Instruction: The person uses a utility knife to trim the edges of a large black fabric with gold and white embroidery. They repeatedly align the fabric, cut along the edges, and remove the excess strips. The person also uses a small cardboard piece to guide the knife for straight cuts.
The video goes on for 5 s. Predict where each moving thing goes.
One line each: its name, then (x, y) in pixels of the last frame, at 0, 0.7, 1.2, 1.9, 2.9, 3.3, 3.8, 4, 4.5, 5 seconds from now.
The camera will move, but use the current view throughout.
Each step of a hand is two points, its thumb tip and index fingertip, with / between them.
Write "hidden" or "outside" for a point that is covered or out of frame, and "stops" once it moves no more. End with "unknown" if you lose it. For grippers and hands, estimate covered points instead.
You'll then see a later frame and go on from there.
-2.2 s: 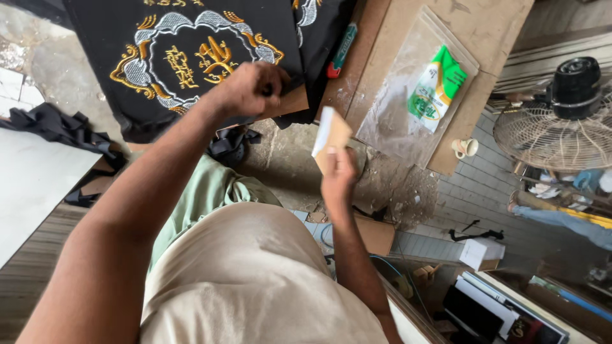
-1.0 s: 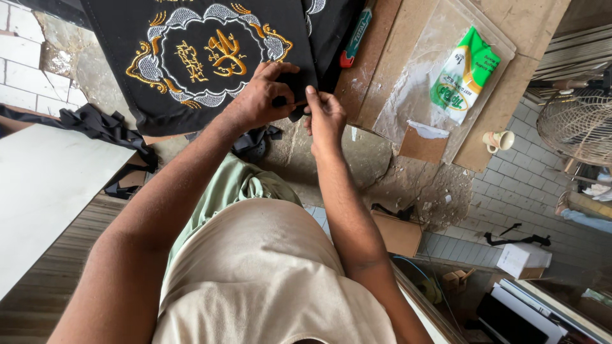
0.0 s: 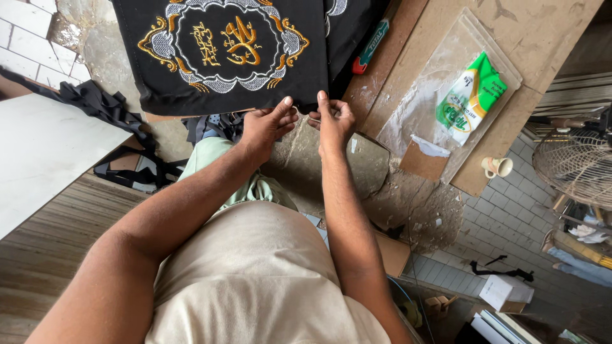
trimmed black embroidered panel: (222, 46) (222, 40) outside outside outside outside outside outside outside outside
left hand: (287, 101)/(289, 109) (287, 107)/(292, 109) (266, 95)/(268, 97) (116, 59)/(108, 70) (105, 68)/(99, 77) (105, 71)/(110, 81) (106, 72)/(106, 80) (102, 70)/(88, 79) (96, 68)/(100, 63) (95, 69)/(98, 61)
right hand: (322, 94)/(324, 103) (316, 89)/(318, 101) (257, 125)/(266, 74) (164, 74)/(156, 23) (155, 90)/(156, 32) (157, 105)/(122, 47) (141, 87)/(112, 75) (139, 96)/(109, 88) (90, 133)/(27, 52) (108, 139)/(49, 79)

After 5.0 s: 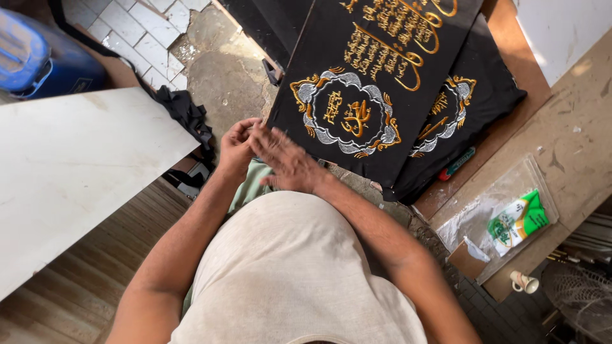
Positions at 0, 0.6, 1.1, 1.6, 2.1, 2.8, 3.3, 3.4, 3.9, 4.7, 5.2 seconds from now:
trimmed black embroidered panel: (378, 62) (361, 73) (358, 74) (360, 62) (357, 48) outside outside outside outside outside outside
left hand: (261, 128)/(261, 120) (247, 115)/(244, 110) (244, 113)/(240, 109) (243, 112)/(239, 107) (213, 81)/(208, 72) (254, 81)/(247, 85) outside/(186, 4) (188, 4)/(189, 11) (185, 6)/(198, 15) (182, 6)/(198, 14) (171, 3)/(192, 16)
right hand: (258, 187)/(252, 142) (316, 170)/(317, 158) (355, 195)/(362, 182) (338, 192)/(337, 178) (379, 179)/(383, 167) (417, 183)/(420, 173) (420, 183)/(423, 178) (402, 176)/(406, 171) (228, 35)/outside outside (162, 4)/outside

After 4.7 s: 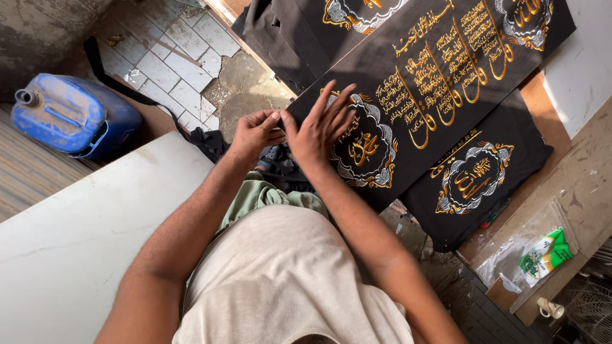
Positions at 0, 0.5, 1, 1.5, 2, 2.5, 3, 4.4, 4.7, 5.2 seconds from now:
trimmed black embroidered panel: (435, 76) (434, 79) (438, 81) (432, 83) (423, 91) (401, 111) (397, 112) (401, 114) (405, 119) (411, 103)
left hand: (277, 111)/(286, 112) (267, 108)/(279, 113) (284, 118)/(280, 120) (272, 106)/(276, 116) (278, 108)/(285, 119) (289, 107)/(286, 112) (286, 106)/(283, 110) (283, 129)/(280, 119) (292, 152)/(285, 151) (333, 203)/(327, 201)
right hand: (284, 99)/(345, 69) (269, 119)/(337, 88) (320, 157)/(389, 134) (389, 203)/(432, 208) (394, 217)/(396, 212) (365, 209)/(363, 208) (368, 213)/(365, 207) (375, 219)/(376, 211) (396, 222)/(398, 213) (472, 226)/(473, 222)

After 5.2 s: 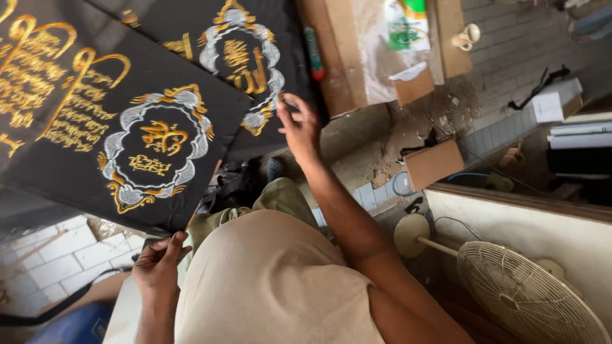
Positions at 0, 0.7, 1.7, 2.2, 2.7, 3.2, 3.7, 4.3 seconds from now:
trimmed black embroidered panel: (91, 107) (149, 57) (53, 57) (50, 59) (47, 55) (46, 55) (49, 63) (58, 85)
left hand: (178, 238)/(174, 242) (238, 171)/(223, 163) (217, 151)/(212, 145) (214, 150)/(213, 143) (214, 148)/(214, 143) (219, 174)/(220, 170) (188, 152)/(187, 137) (196, 155)/(190, 125)
right hand: (280, 105)/(286, 95) (379, 88)/(394, 77) (217, 190)/(231, 156) (215, 191)/(224, 155) (216, 192)/(223, 159) (244, 173)/(266, 162) (236, 157)/(257, 152) (238, 157)/(253, 153)

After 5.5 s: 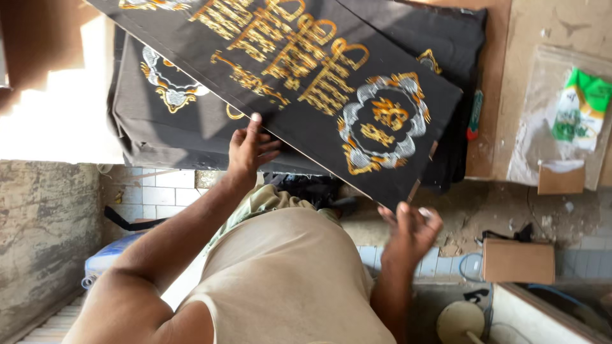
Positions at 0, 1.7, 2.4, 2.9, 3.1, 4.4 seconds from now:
black embroidered panel with loose fabric edges: (196, 119) (196, 119) (196, 119) (196, 119) (196, 119) (293, 110)
left hand: (257, 118)/(262, 129) (254, 106)/(252, 108) unknown
right hand: (403, 207)/(421, 209) (494, 201)/(484, 210) (596, 184)/(531, 166) (579, 192)/(537, 180) (516, 169)/(525, 165) (464, 181)/(495, 163)

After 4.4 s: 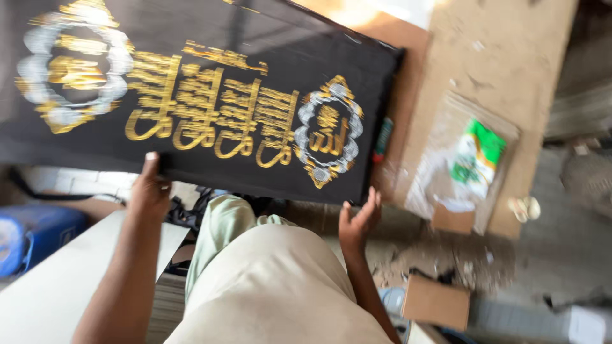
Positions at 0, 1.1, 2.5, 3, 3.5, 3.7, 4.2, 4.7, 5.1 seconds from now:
black embroidered panel with loose fabric edges: (206, 100) (297, 36) (219, 114) (228, 103) (191, 94) (187, 89) (173, 86) stops
teal and red utility knife: (382, 140) hidden (389, 139) (363, 139) (86, 95) (6, 109) (10, 127) outside (7, 137)
right hand: (346, 204)/(373, 190) (465, 141)/(477, 126) (379, 139)/(397, 127) (358, 137)/(367, 124) (82, 105)/(78, 74) (15, 118)/outside (31, 138)/outside outside (22, 146)/outside

